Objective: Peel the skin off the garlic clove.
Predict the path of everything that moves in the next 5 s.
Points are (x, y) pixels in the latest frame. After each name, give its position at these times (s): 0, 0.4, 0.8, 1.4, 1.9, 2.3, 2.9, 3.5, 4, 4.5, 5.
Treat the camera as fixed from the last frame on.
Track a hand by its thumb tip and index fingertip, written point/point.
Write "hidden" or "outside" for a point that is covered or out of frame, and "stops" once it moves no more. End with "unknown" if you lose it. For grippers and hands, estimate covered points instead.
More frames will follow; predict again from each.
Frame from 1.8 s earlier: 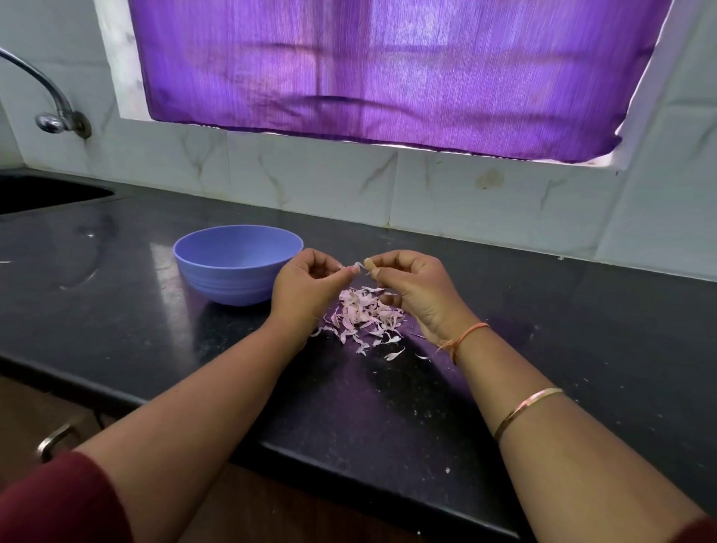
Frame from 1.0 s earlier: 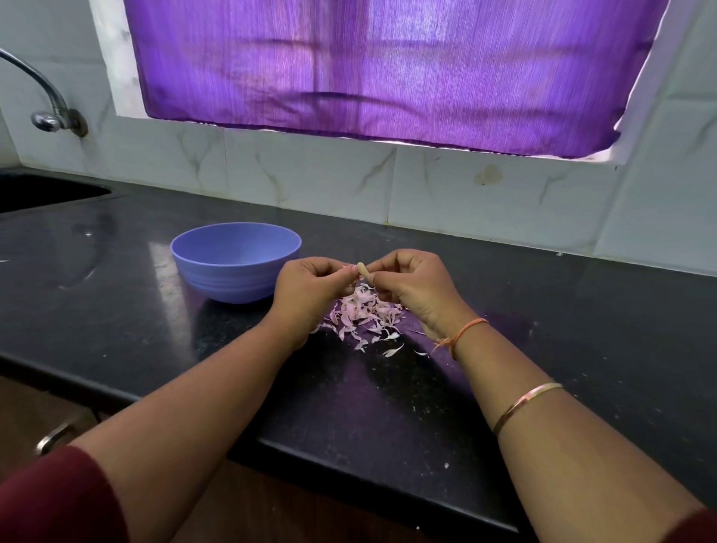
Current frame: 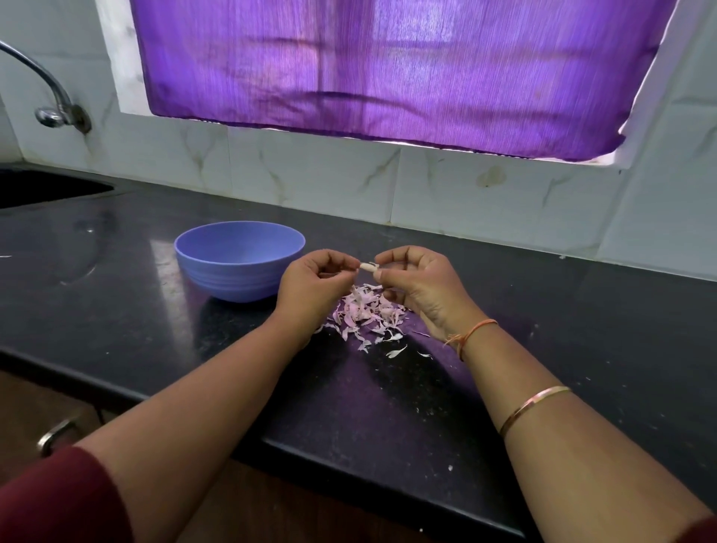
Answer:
left hand: (351, 274)/(359, 267) (357, 270)/(365, 276) (358, 272)/(368, 274) (360, 269)/(366, 274) (359, 275)/(365, 277) (359, 268)/(362, 275) (358, 267)/(362, 272) (355, 257)/(360, 272) (358, 264)/(364, 267) (355, 267)/(362, 273) (367, 277)/(373, 282)
right hand: (372, 277)/(374, 264) (372, 282)/(371, 266) (369, 284)/(375, 275) (386, 281)/(377, 281) (386, 280)/(376, 280) (374, 278)/(370, 274) (368, 272)/(363, 258) (377, 268)/(382, 258) (371, 279)/(374, 269) (370, 278)/(372, 268) (375, 272)/(371, 265)

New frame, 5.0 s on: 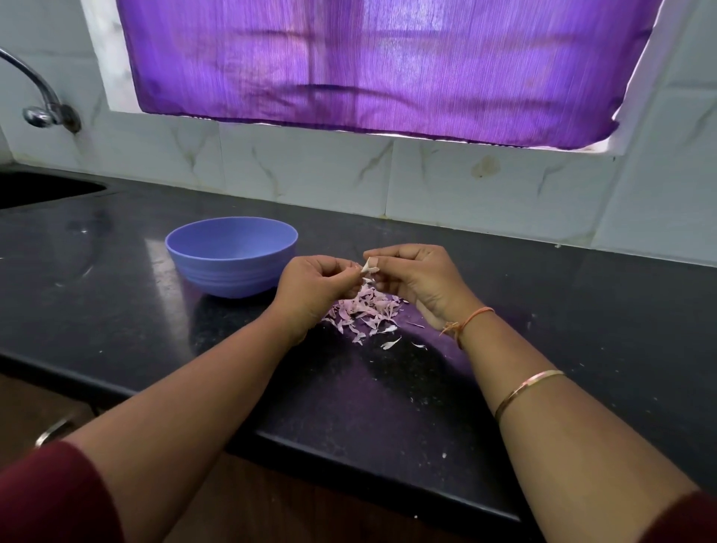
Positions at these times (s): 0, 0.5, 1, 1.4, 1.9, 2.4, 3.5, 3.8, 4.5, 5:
left hand: (360, 270)/(366, 275) (346, 258)/(354, 261) (345, 263)/(352, 254) (365, 263)/(369, 255) (360, 261)/(366, 262) (358, 262)/(363, 263) (349, 260)/(351, 265) (347, 250)/(345, 269) (344, 265)/(362, 264) (363, 263)/(365, 260)
right hand: (368, 265)/(364, 258) (374, 267)/(366, 258) (372, 265)/(371, 254) (365, 267)/(368, 258) (357, 270)/(363, 265) (357, 266)/(361, 263) (374, 257)/(380, 246) (374, 260)/(377, 248) (372, 256)/(375, 250) (371, 260)/(369, 253)

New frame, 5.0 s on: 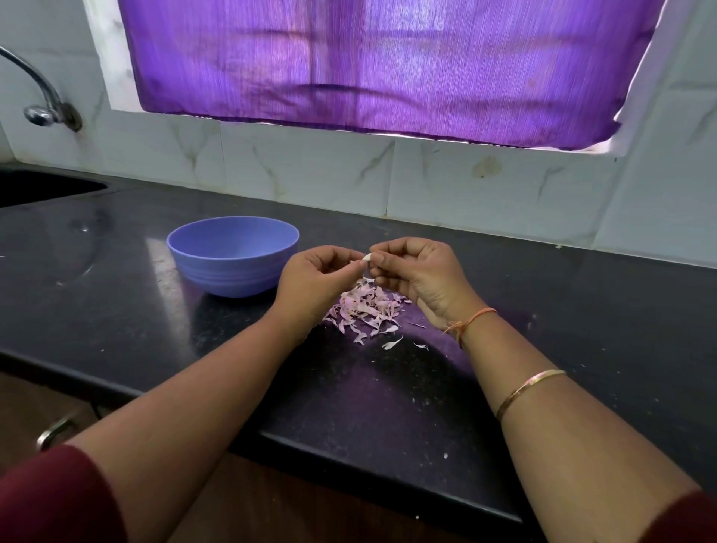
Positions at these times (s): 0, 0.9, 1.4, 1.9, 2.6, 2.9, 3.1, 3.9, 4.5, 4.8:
pile of garlic skins: (364, 308) (364, 308) (364, 308) (364, 308) (364, 308) (364, 308) (364, 308) (364, 308) (349, 305) (359, 302)
left hand: (364, 262)/(367, 260) (360, 263)/(364, 256) (360, 262)/(364, 256) (354, 264)/(360, 258) (353, 262)/(357, 256) (348, 253)/(354, 249) (349, 261)/(350, 259) (328, 275)/(342, 262) (327, 272)/(342, 259) (332, 275)/(342, 260)
right hand: (373, 260)/(370, 253) (367, 268)/(367, 267) (362, 270)/(369, 271) (364, 268)/(366, 266) (365, 260)/(366, 257) (373, 254)/(377, 250) (369, 254)/(373, 251) (300, 214)/(291, 216) (337, 304)/(358, 299) (381, 276)/(368, 277)

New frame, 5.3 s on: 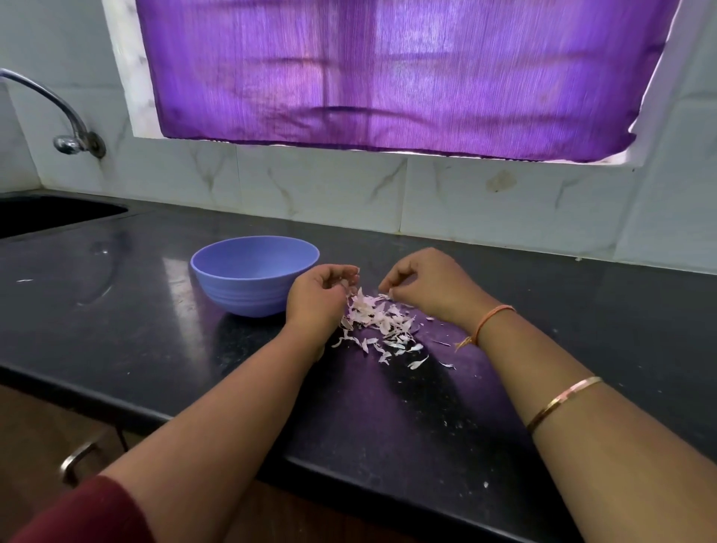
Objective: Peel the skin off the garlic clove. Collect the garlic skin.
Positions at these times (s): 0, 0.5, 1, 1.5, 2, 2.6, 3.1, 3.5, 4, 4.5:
pile of garlic skins: (380, 320) (368, 319) (401, 320) (397, 327) (389, 331) (387, 325) (387, 326) stops
left hand: (343, 284)/(358, 271) (330, 278)/(350, 265) (338, 280)/(354, 268) (343, 273)/(358, 268) (357, 271)/(375, 266) (358, 274)/(373, 264) (356, 279)/(368, 293) (374, 262)/(375, 271) (367, 271)/(380, 275) (344, 255)/(365, 256)
right hand: (391, 291)/(377, 289) (323, 331)/(340, 303) (393, 280)/(381, 274) (384, 298)/(377, 289) (369, 349)/(393, 319) (393, 307)/(377, 298) (396, 275)/(395, 295) (413, 298)/(408, 303) (449, 284)/(441, 290) (424, 276)/(407, 277)

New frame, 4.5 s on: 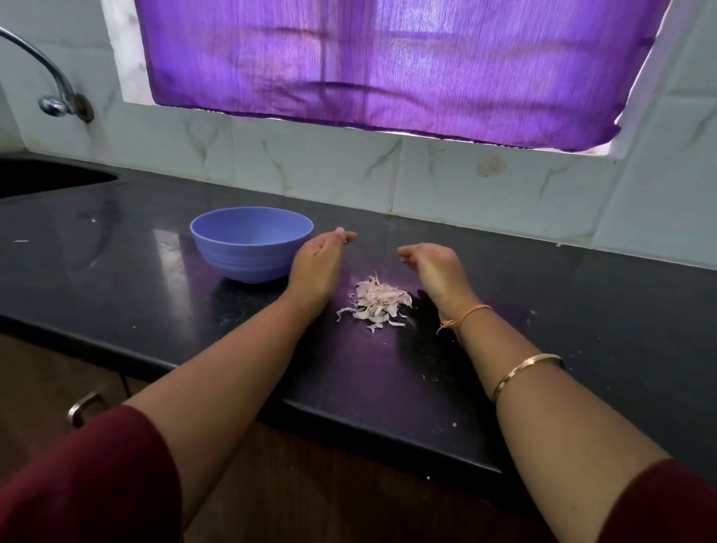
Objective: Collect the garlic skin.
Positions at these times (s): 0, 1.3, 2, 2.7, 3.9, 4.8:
pile of garlic skins: (379, 302) (371, 313) (371, 318) (367, 304) (372, 269) (359, 280)
left hand: (338, 227)/(357, 230) (359, 251)/(364, 247) (324, 256)/(350, 256) (318, 253)/(345, 254) (355, 256)/(373, 238) (348, 262)/(358, 245)
right hand: (411, 252)/(396, 252) (371, 271)/(360, 288) (361, 279)/(336, 282) (350, 282)/(357, 284) (366, 236)/(376, 241) (357, 220)/(348, 229)

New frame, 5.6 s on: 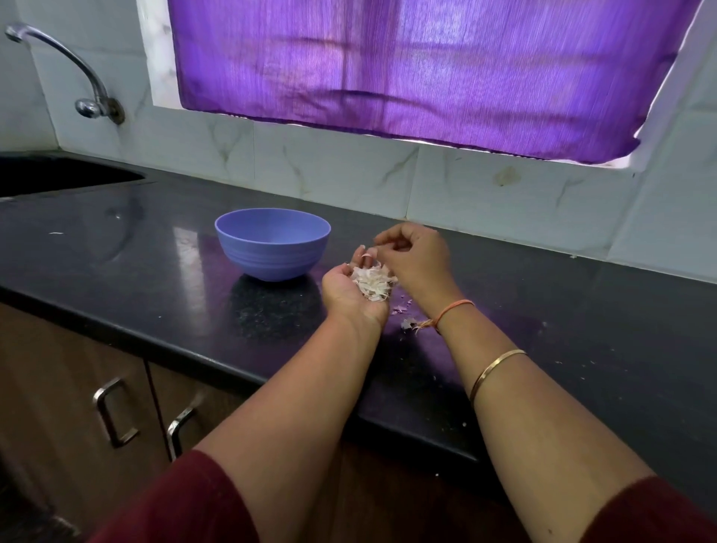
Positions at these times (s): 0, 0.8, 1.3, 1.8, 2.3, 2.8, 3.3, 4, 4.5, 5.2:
pile of garlic skins: (372, 281) (349, 289) (310, 309) (283, 367) (273, 434) (334, 503) (365, 506) (360, 496) (342, 487) (339, 501)
small garlic skin scraps: (404, 317) (404, 317) (404, 317) (367, 319) (359, 317) (371, 324) (369, 334) (361, 374) stops
left hand: (358, 265)/(371, 246) (333, 268)/(350, 248) (295, 283)/(309, 258) (268, 329)/(284, 301) (256, 399)/(268, 368) (318, 460)/(328, 437) (351, 460)/(358, 435) (346, 452)/(350, 431) (326, 449)/(331, 428) (324, 462)/(326, 440)
right hand: (374, 249)/(374, 242) (406, 267)/(395, 288) (384, 275)/(380, 291) (347, 277)/(336, 297) (335, 296)/(335, 315) (359, 283)/(348, 300) (357, 305)/(335, 324) (363, 312)/(336, 336) (362, 313)/(336, 332) (423, 499)/(379, 491)

